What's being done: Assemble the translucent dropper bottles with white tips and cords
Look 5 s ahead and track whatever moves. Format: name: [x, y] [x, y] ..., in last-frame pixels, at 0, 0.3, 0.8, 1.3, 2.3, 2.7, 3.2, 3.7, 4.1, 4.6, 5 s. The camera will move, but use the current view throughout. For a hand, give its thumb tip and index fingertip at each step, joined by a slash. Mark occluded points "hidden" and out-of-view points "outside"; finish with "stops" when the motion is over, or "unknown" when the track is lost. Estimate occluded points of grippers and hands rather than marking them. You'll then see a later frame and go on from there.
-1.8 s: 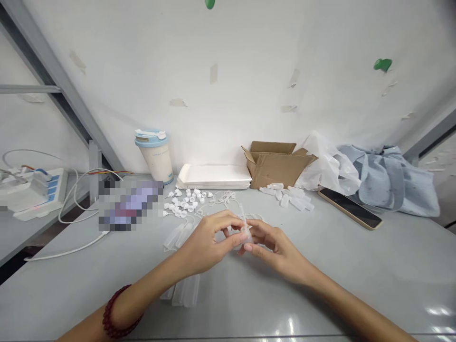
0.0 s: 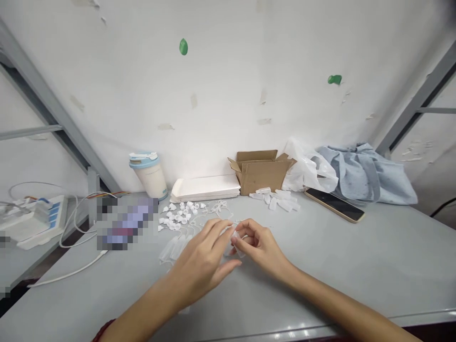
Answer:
translucent dropper bottle: [232, 243] [233, 248] [213, 273] [194, 297] stops
translucent dropper bottle: hidden hidden hidden hidden hidden hidden hidden [264, 198] [255, 196] [247, 206] [235, 212]
thin white cord: hidden hidden hidden hidden hidden hidden [193, 211] [198, 215] [190, 209] [189, 212] [202, 214]
left hand: [235, 255]/[238, 231] [237, 257]/[240, 239] [213, 282]/[220, 253] [185, 314]/[204, 279] [191, 248]/[195, 238] [196, 220]/[196, 223] [197, 212]/[197, 213] [202, 218]/[202, 219] [195, 212]/[197, 213] [193, 211]/[193, 214] [206, 216]/[204, 217]
right hand: [232, 238]/[235, 234] [233, 243]/[243, 245] [233, 246]/[239, 246] [240, 228]/[243, 233] [263, 202]/[264, 206] [270, 204]/[264, 200] [268, 196]/[258, 192] [273, 200]/[262, 194] [262, 196]/[254, 194] [252, 204]/[247, 204] [244, 210]/[242, 207]

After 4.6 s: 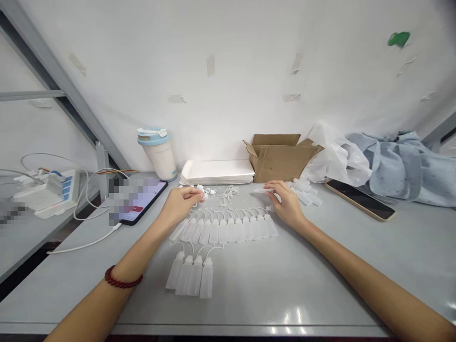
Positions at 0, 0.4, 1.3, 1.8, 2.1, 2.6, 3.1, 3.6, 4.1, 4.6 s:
translucent dropper bottle: [262, 193] [252, 198] [241, 219] [241, 219] [242, 222] [245, 225] [238, 234] [233, 248] [218, 283] [219, 281]
thin white cord: [200, 195] [216, 198] [230, 212] [236, 215] [247, 213] [245, 201] hidden hidden hidden hidden
left hand: [205, 194]/[204, 197] [220, 201]/[218, 201] [230, 213]/[228, 211] [233, 219]/[239, 219] [230, 221]/[246, 220] [234, 230]/[245, 217] [246, 246]/[247, 225] [235, 269]/[242, 238] [215, 298]/[227, 275] [218, 303]/[226, 272]
right hand: [268, 191]/[263, 191] [262, 197]/[260, 194] [244, 223]/[249, 220] [244, 225]/[243, 213] [243, 228]/[240, 215] [245, 219]/[241, 215] [243, 222]/[233, 216] [256, 202]/[264, 214] [262, 201]/[267, 212] [265, 199]/[266, 207]

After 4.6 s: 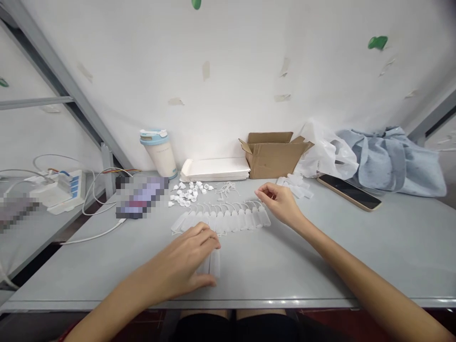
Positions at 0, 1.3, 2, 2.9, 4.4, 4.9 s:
translucent dropper bottle: hidden [266, 196] [249, 196] [244, 204] [251, 196] [246, 206]
thin white cord: hidden [226, 193] [234, 197] [239, 202] [248, 181] [242, 186]
left hand: [214, 282]/[222, 255] [227, 192]/[221, 208] [232, 200]/[237, 193] [237, 207]/[246, 197] [239, 216]/[250, 206] [246, 214]/[250, 194]
right hand: [258, 192]/[259, 199] [271, 198]/[265, 197] [255, 203]/[248, 196] [250, 212]/[242, 201] [253, 203]/[248, 189] [249, 206]/[241, 198]

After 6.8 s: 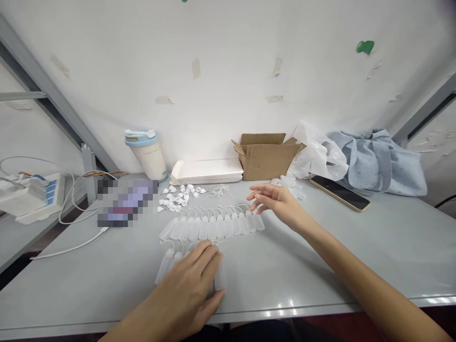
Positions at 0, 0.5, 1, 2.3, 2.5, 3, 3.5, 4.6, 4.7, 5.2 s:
translucent dropper bottle: hidden hidden [273, 188] [262, 192] [259, 190] [234, 208] [235, 212] [235, 211] [234, 207] [235, 212]
thin white cord: hidden hidden [225, 188] [211, 180] [209, 184] [221, 190] [227, 192] [224, 195] [227, 190] [227, 208]
left hand: [218, 286]/[225, 260] [213, 223]/[217, 216] [223, 187]/[228, 188] [214, 188]/[215, 184] [214, 186]/[214, 187] [229, 200]/[229, 207] [232, 206]/[231, 208] [228, 207]/[233, 208] [225, 204]/[228, 203] [235, 224]/[236, 204]
right hand: [255, 194]/[249, 191] [271, 188]/[263, 184] [276, 189]/[267, 187] [274, 194]/[259, 192] [265, 195]/[255, 191] [238, 216]/[231, 205] [239, 217]/[230, 208] [238, 217]/[232, 206] [239, 215]/[234, 205] [236, 218]/[235, 208]

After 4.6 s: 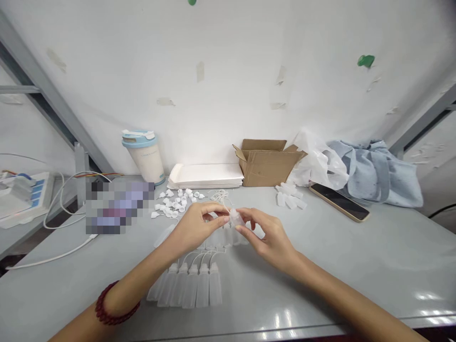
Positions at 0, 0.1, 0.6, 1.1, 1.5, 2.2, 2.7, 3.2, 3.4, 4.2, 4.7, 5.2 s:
translucent dropper bottle: [236, 219] [235, 216] [236, 221] [232, 229] [229, 294] [231, 295] [225, 283] stops
translucent dropper bottle: hidden hidden hidden hidden hidden hidden hidden hidden hidden [288, 195] [285, 197] [272, 198]
thin white cord: [225, 202] [228, 197] [227, 216] [226, 237] [226, 257] [230, 259] [226, 252] stops
left hand: [230, 216]/[234, 217] [226, 213]/[229, 211] [236, 234]/[238, 212] [233, 240]/[235, 225] [226, 318]/[234, 277] [230, 322]/[236, 283] [227, 303]/[231, 269] [222, 306]/[226, 265] [218, 254]/[219, 231] [214, 198]/[213, 200] [205, 197]/[205, 198] [211, 202]/[213, 205]
right hand: [240, 227]/[234, 214] [240, 224]/[236, 213] [237, 227]/[237, 217] [236, 225]/[229, 218] [246, 209]/[238, 211] [244, 213]/[239, 213] [244, 213]/[240, 213] [246, 210]/[243, 210] [254, 203]/[250, 204] [289, 199]/[284, 192] [280, 199]/[277, 197] [272, 202]/[269, 203]

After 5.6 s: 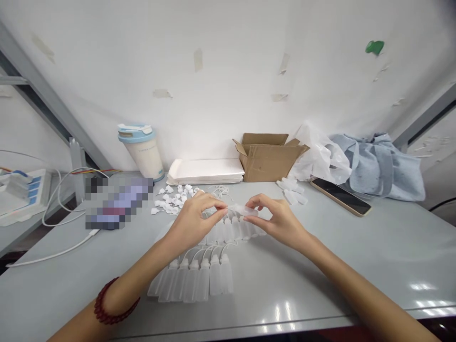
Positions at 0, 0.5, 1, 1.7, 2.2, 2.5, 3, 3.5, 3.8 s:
translucent dropper bottle: [241, 210] [243, 213] [242, 223] [242, 213] [243, 220] [241, 223] [242, 225] [243, 282] [237, 274]
thin white cord: [227, 207] [229, 212] [230, 217] [235, 200] [242, 197] [240, 197] [245, 197] [240, 227] [237, 244]
left hand: [226, 208]/[229, 212] [231, 215]/[235, 217] [235, 222]/[238, 223] [239, 221]/[239, 207] [246, 234]/[245, 208] [239, 229]/[243, 212] [241, 232]/[246, 217] [239, 292]/[248, 264] [238, 289]/[244, 264]
right hand: [246, 215]/[249, 210] [244, 221]/[239, 208] [243, 227]/[231, 217] [245, 212]/[238, 210] [245, 212]/[236, 210] [243, 213]/[235, 212] [240, 223]/[235, 220] [261, 222]/[262, 234] [261, 208]/[261, 218]

